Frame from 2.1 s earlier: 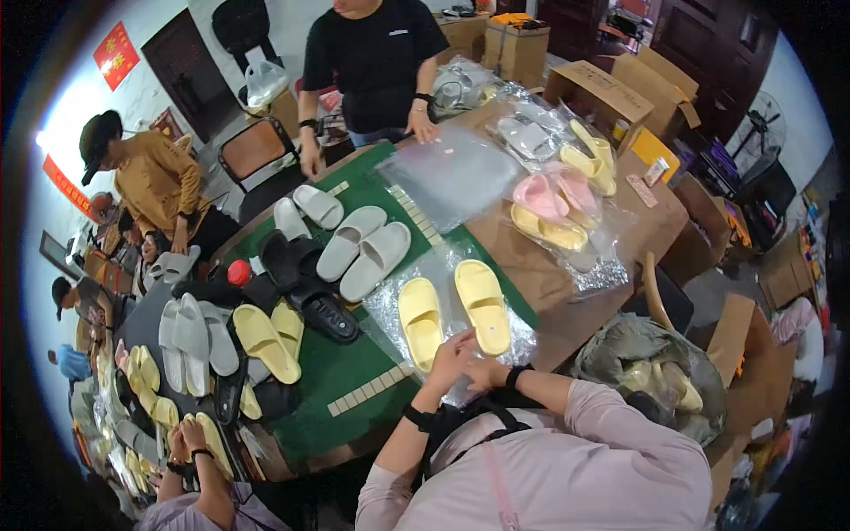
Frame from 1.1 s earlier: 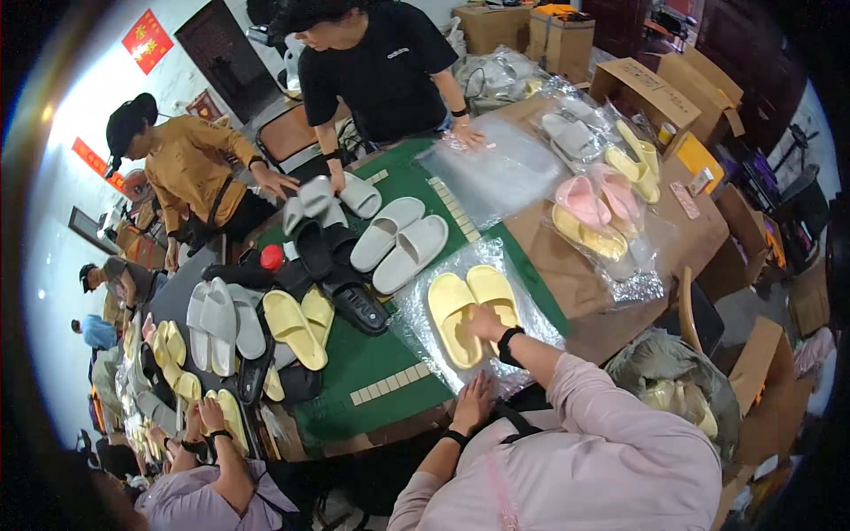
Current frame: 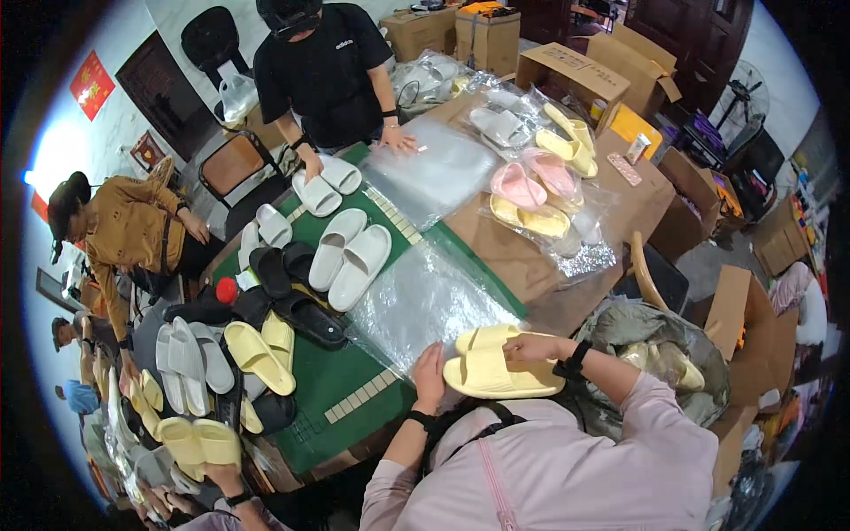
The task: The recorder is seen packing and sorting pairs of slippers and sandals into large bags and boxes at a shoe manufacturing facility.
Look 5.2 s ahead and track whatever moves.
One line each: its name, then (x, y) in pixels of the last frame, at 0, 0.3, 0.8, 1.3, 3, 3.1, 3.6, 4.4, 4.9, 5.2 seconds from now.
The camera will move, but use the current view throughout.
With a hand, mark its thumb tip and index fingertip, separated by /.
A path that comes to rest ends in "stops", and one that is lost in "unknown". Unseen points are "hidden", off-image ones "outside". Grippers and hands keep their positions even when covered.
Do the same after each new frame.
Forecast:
pair of yellow slippers: (502, 364) (500, 338) (463, 298) (464, 316) (463, 219) (463, 219) (463, 219) (463, 219) (463, 219) (471, 203)
pair of yellow ribbed slippers: (199, 445) (199, 445) (199, 445) (199, 445) (356, 357) (382, 331) (425, 307) (417, 305) stops
bundle of bagged pink, yellow and grey slippers: (538, 198) (538, 198) (538, 198) (538, 198) (538, 198) (538, 198) (538, 198) (545, 199) (533, 211) (545, 214)
clear plastic bag: (432, 312) (426, 314) (435, 315) (443, 316) (470, 230) (470, 230) (470, 230) (470, 230) (473, 233) (478, 214)
left hand: (442, 357)/(441, 345) (454, 354)/(452, 340) (484, 360)/(489, 345) (468, 335)/(471, 326) (372, 363)/(356, 361) (393, 340)/(376, 331) (464, 297)/(432, 272) (431, 259)/(422, 248) (434, 251)/(433, 242) (488, 206)/(478, 202)
right hand: (508, 362)/(498, 362) (502, 350)/(498, 345) (460, 322)/(456, 307) (477, 336)/(465, 319) (458, 375)/(450, 365) (459, 366)/(454, 354) (562, 286)/(584, 279) (576, 216)/(580, 214) (584, 248)/(588, 252) (604, 250)/(604, 251)

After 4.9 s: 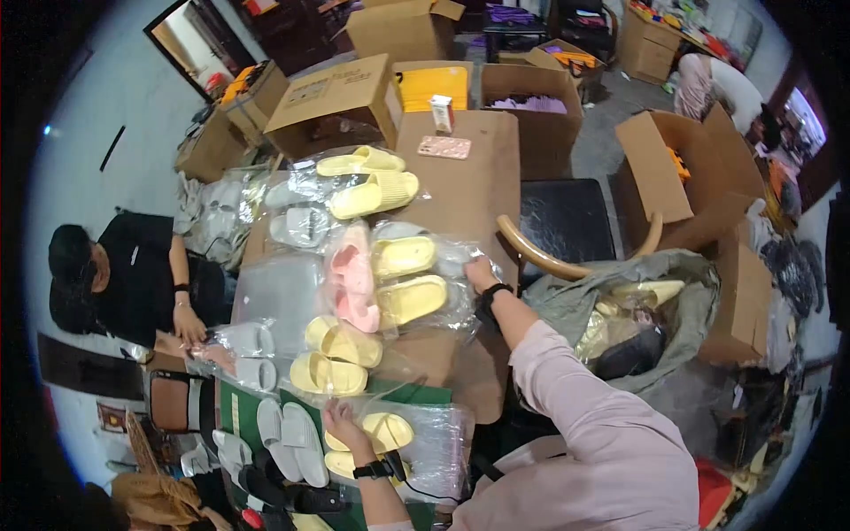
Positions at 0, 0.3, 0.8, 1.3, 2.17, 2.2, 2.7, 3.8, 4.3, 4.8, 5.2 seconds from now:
pair of yellow slippers: (335, 358) (321, 346) (315, 342) (399, 366) (640, 309) (638, 308) (629, 306) stops
bundle of bagged pink, yellow and grey slippers: (385, 279) (392, 286) (392, 300) (531, 336) (665, 334) (663, 333) (633, 320) stops
large grey-green woven sack: (624, 325) (624, 325) (624, 325) (624, 325) (624, 325) (624, 325) (617, 346) (608, 328) (606, 318) (622, 340) (642, 359)
clear plastic bag: (348, 361) (335, 350) (327, 348) (434, 428) (666, 334) stops
left hand: (332, 411)/(325, 401) (331, 347)/(323, 345) (367, 335)/(367, 334) (492, 430)/(498, 427) (616, 374)/(621, 370) (613, 374)/(616, 369) (583, 367)/(583, 365) (551, 356)/(541, 347) (569, 368)/(568, 358) (504, 372)/(499, 362) (456, 425)/(458, 408)
right hand: (459, 267)/(466, 263) (475, 263)/(476, 261) (458, 305)/(449, 303) (572, 444)/(574, 420) (613, 381)/(609, 370) (608, 381)/(604, 370) (684, 341)/(682, 337) (661, 335)/(659, 331) (655, 344)/(653, 343) (681, 348)/(678, 343) (694, 372)/(692, 365)

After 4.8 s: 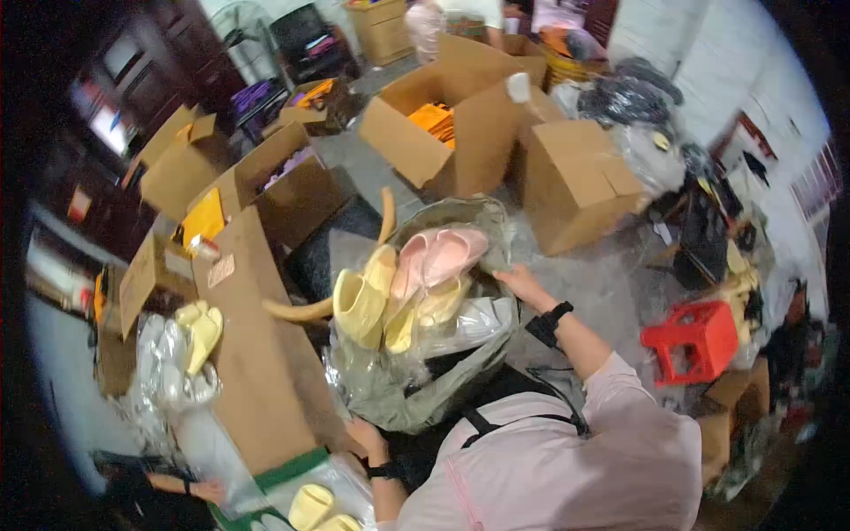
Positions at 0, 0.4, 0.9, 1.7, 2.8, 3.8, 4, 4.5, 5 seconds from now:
large grey-green woven sack: (422, 319) (392, 348) (389, 362) (374, 379) (361, 385) (347, 441) stops
left hand: (352, 409)/(347, 403) (293, 478)/(290, 465) (314, 506)/(310, 494) (330, 501)/(331, 493) (317, 474)/(311, 471) (354, 519)/outside (379, 512)/(359, 517) (416, 503)/(400, 502) (408, 500)/(395, 495)
right hand: (496, 277)/(494, 274) (504, 300)/(502, 291) (435, 227)/(440, 185) (407, 224)/(416, 214) (491, 415)/(489, 395) (443, 432)/(445, 418) (429, 509)/(431, 501) (345, 518)/(324, 522) (340, 516)/(335, 521)

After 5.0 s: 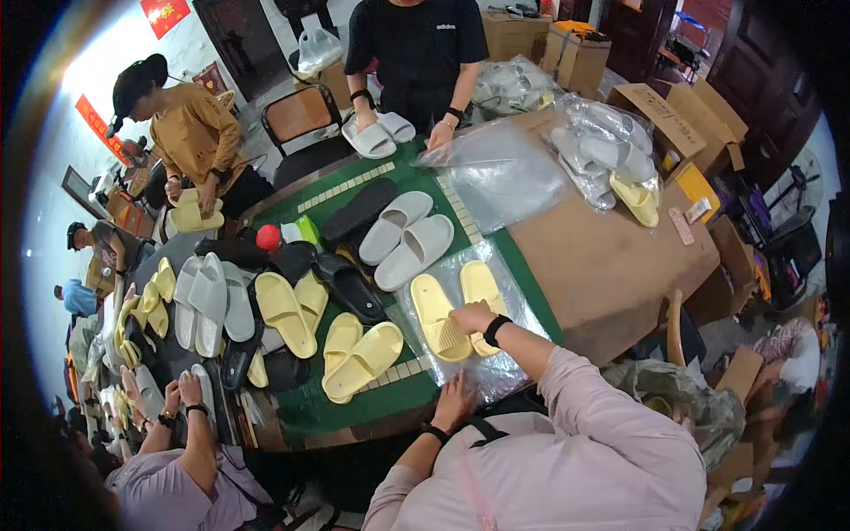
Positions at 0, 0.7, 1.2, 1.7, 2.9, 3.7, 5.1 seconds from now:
pair of yellow ribbed slippers: (461, 312) (497, 344) (531, 368) (521, 371) (471, 326) (557, 261) (557, 261)
pair of grey slippers: hidden hidden hidden (230, 402) (230, 402) (320, 354) (481, 325)
clear plastic bag: (471, 321) (471, 314) (469, 320) (475, 316) (472, 323) (557, 272) (557, 272)
left hand: (471, 399)/(477, 386) (457, 363)/(457, 359) (446, 344)/(448, 341) (473, 364)/(475, 348) (458, 341)/(474, 322) (311, 348)/(291, 354) (467, 390)/(469, 379)
right hand: (462, 324)/(452, 313) (526, 327)/(515, 332) (559, 359)/(550, 359) (533, 357)/(530, 360) (490, 373)/(481, 346) (501, 362)/(511, 337) (510, 336)/(516, 321)

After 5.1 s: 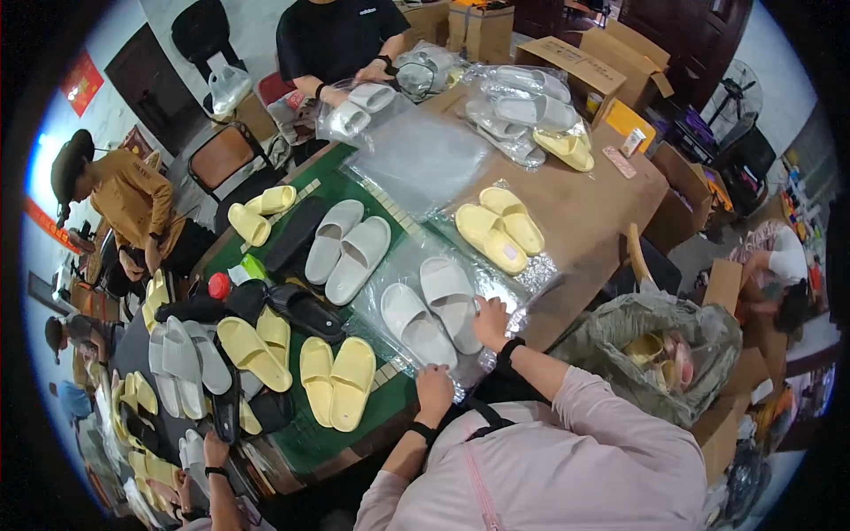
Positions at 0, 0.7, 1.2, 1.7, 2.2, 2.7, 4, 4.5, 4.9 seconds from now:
pair of grey slippers: (434, 313) (448, 308) (480, 380) (491, 389) (491, 388) (491, 387) (469, 340) (439, 292) (425, 291)
clear plastic bag: (438, 308) (425, 310) (435, 301) (441, 299) (439, 300) (439, 300) (440, 312) (425, 289) (417, 292)
left hand: (449, 379)/(448, 368) (457, 381)/(452, 368) (429, 356)/(420, 353) (432, 352)/(429, 351) (441, 362)/(438, 349) (446, 371)/(439, 352) (442, 353)/(443, 343) (452, 360)/(455, 350) (420, 361)/(395, 350)
right hand: (474, 315)/(477, 298) (482, 323)/(474, 312) (507, 375)/(488, 374) (507, 379)/(492, 379) (507, 379)/(491, 375) (507, 378)/(494, 377) (474, 348)/(476, 346) (457, 328)/(451, 318) (441, 331)/(442, 310)

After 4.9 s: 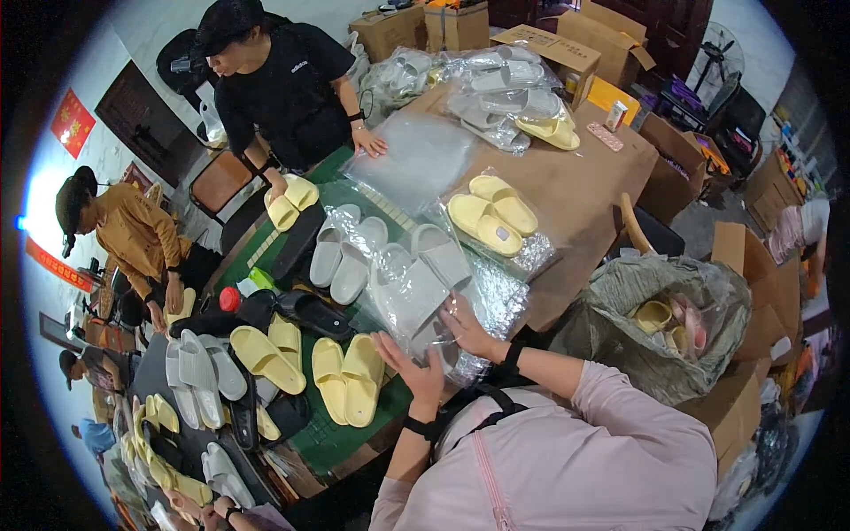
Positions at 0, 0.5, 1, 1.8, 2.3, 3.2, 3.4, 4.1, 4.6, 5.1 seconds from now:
pair of yellow slippers: (348, 378) (348, 378) (348, 378) (360, 375) (400, 345) (455, 300) (470, 332) (491, 371) (499, 369) (503, 364)
pair of grey slippers: (422, 279) (449, 262) (475, 240) (496, 211) stops
clear plastic bag: (414, 281) (457, 278) (480, 251) (500, 218) stops
clear plastic bag: hidden hidden (428, 306) (428, 306) (428, 306) (428, 306) (415, 300) (442, 294) stops
left hand: (423, 346)/(395, 335) (441, 357)/(436, 339) (482, 394)/(487, 367) (354, 374)/(351, 374) (393, 349)/(388, 356) (460, 377)/(452, 357) (455, 378)/(445, 354) (446, 349)/(444, 343) (450, 338)/(446, 334) (442, 352)/(439, 345)
right hand: (442, 317)/(442, 298) (455, 286)/(460, 271) (481, 262)/(479, 249) (472, 376)/(456, 367) (468, 339)/(464, 334) (463, 308)/(460, 303) (489, 328)/(481, 328) (512, 368)/(494, 367) (518, 365)/(503, 366) (518, 364)/(506, 366)

